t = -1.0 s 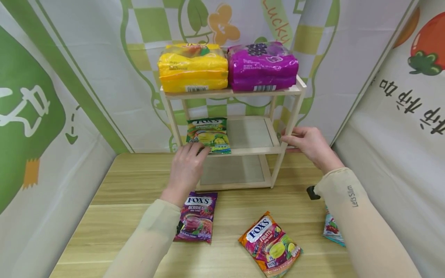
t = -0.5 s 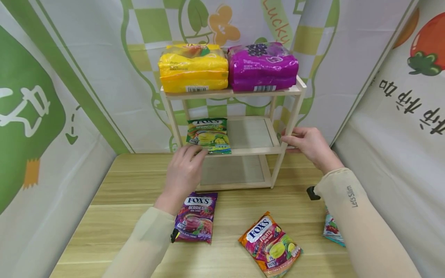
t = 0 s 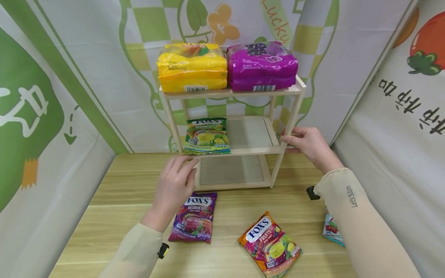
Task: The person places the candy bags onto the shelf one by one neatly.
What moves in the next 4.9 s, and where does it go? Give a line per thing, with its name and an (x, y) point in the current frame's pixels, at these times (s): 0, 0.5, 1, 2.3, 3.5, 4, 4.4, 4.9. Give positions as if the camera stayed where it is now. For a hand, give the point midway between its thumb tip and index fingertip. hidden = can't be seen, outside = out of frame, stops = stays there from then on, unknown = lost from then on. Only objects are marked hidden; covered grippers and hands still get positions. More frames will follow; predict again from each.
left hand: (191, 163) (184, 178) (181, 197) (183, 207) (182, 207) (179, 206) stops

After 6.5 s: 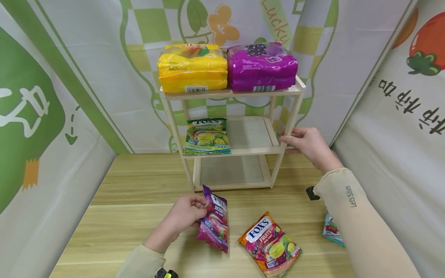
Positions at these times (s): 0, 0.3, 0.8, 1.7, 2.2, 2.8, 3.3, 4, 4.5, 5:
purple Fox's Berries candy bag: (214, 219) (220, 218) (224, 214) (234, 199) (238, 190) (240, 178) (240, 168) (243, 161) (245, 158) (247, 152)
left hand: (202, 208) (207, 206) (212, 201) (220, 188) (221, 180) (223, 168) (222, 159) (223, 153) (223, 149) (218, 143)

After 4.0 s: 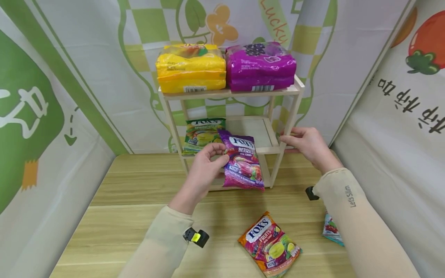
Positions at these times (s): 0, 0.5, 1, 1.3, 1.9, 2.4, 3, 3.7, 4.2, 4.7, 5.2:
purple Fox's Berries candy bag: (242, 161) (245, 158) (247, 152) (247, 149) (247, 149) (248, 147) (247, 147) (247, 145) (248, 143) (248, 140) (248, 138)
left hand: (222, 153) (222, 149) (218, 144) (222, 146) (236, 156) (237, 156) (247, 160) (247, 159) (246, 157) stops

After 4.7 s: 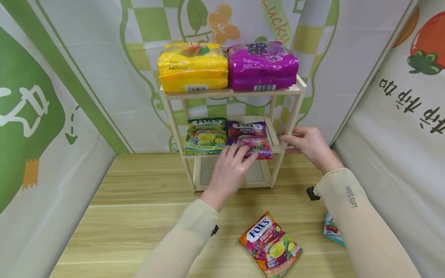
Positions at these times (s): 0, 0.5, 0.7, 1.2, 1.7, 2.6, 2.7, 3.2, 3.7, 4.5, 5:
left hand: (245, 155) (245, 153) (246, 152) (246, 152) (246, 151) (244, 154) (244, 156) (241, 167) (239, 181) (242, 208) (244, 222)

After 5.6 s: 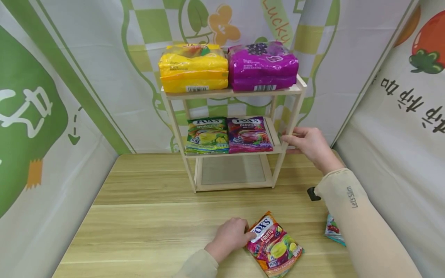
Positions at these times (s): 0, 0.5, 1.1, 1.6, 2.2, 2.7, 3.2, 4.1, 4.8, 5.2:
orange Fox's Fruits candy bag: (272, 245) (271, 244) (266, 241) (261, 238) (254, 231) (244, 221) (233, 213) (227, 206) (226, 202) (227, 200)
left hand: (245, 233) (244, 232) (240, 224) (237, 221) (231, 213) (223, 203) (214, 195) (208, 185) (205, 181) (204, 182)

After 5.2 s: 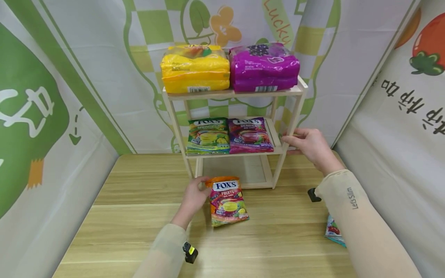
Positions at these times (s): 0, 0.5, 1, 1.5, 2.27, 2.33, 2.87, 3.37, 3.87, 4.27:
left hand: (205, 182) (207, 183) (206, 185) (204, 188) (204, 198) (205, 200) (208, 204) (209, 206) (213, 205) (211, 200)

